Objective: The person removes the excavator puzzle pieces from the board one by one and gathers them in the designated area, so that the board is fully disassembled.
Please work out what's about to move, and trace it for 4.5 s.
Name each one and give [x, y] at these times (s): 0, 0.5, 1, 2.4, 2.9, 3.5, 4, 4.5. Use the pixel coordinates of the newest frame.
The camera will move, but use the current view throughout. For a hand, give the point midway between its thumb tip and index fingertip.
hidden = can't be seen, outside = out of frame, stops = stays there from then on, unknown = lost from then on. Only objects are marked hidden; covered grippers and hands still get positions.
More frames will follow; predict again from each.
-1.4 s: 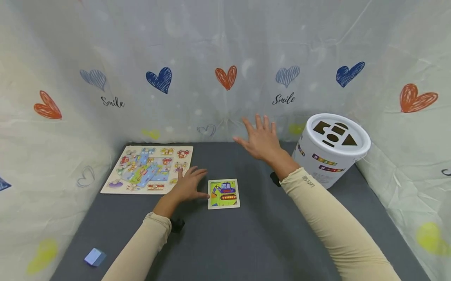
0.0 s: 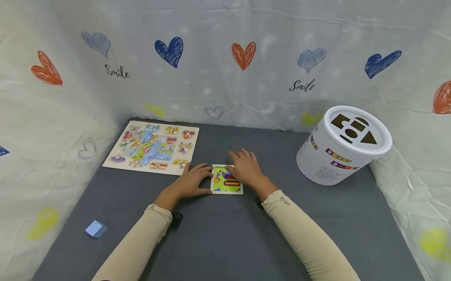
green puzzle piece with excavator arm: [218, 171] [218, 171] [217, 170] [239, 163] [248, 170] [248, 169] hidden hidden
right hand: [225, 160] [221, 164] [217, 170] [239, 163] [248, 169] [246, 166] [222, 172] [220, 172]

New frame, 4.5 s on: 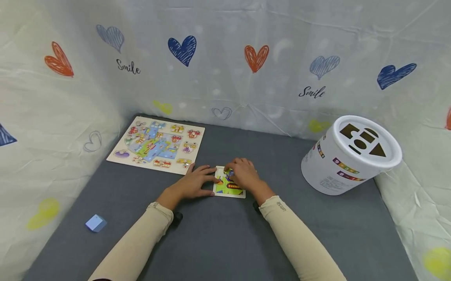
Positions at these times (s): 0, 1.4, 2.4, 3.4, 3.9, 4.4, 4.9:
green puzzle piece with cab front window: [230, 173] [231, 172] [252, 165] [262, 173] [260, 174] [259, 174] hidden
right hand: [225, 174] [229, 171] [252, 164] [262, 172] [261, 172] [257, 168] [233, 175]

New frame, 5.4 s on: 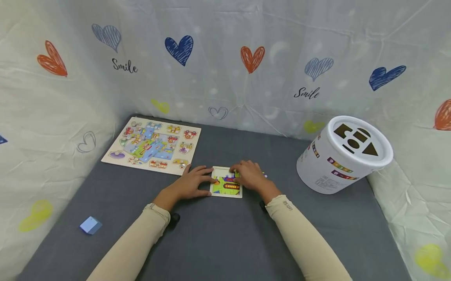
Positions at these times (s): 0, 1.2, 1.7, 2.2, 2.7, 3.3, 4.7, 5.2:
green puzzle piece with cab rear window: [235, 174] [236, 172] [242, 169] [270, 171] [272, 176] stops
right hand: [230, 176] [231, 173] [240, 166] [269, 166] [269, 172] [269, 172] [218, 179] [218, 180]

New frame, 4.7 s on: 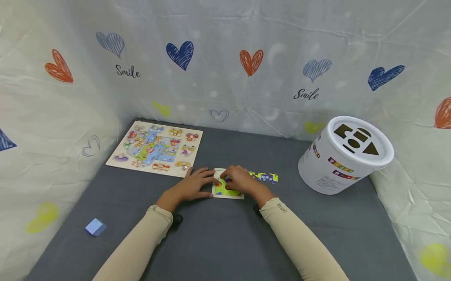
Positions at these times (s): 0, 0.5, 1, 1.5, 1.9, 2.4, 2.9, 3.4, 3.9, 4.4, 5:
green puzzle piece with orange bucket: [221, 183] [222, 182] [221, 182] [223, 181] [231, 174] [250, 180] [252, 184] [251, 183] hidden hidden hidden
right hand: [221, 180] [220, 181] [220, 180] [220, 179] [229, 172] [250, 177] [251, 180] [251, 179] [233, 178] [227, 179] [227, 178]

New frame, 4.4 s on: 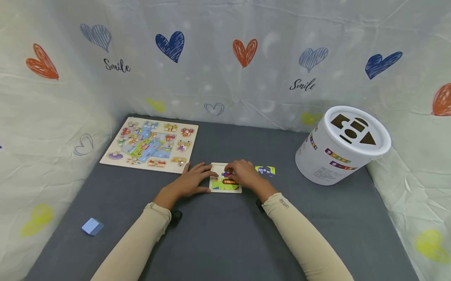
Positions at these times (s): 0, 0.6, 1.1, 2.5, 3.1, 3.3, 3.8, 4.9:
purple and red center puzzle piece: [226, 177] [226, 175] [228, 171] [259, 178] hidden hidden hidden hidden
right hand: [224, 174] [224, 173] [225, 170] [258, 177] [239, 174] [232, 175] [231, 177] [232, 180]

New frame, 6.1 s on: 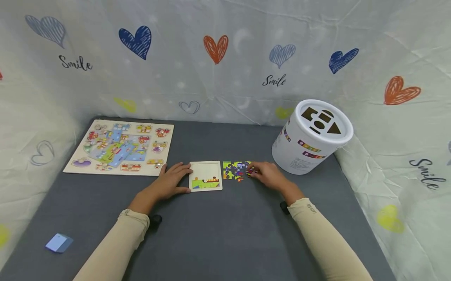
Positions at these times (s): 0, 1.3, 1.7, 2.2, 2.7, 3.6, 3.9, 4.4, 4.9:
green puzzle piece with blue triangle: [196, 185] [196, 185] [196, 185] [196, 185] [197, 184] [213, 180] [228, 185] stops
right hand: [247, 172] [243, 174] [214, 175] [196, 181] [196, 181] [213, 177] [227, 181] stops

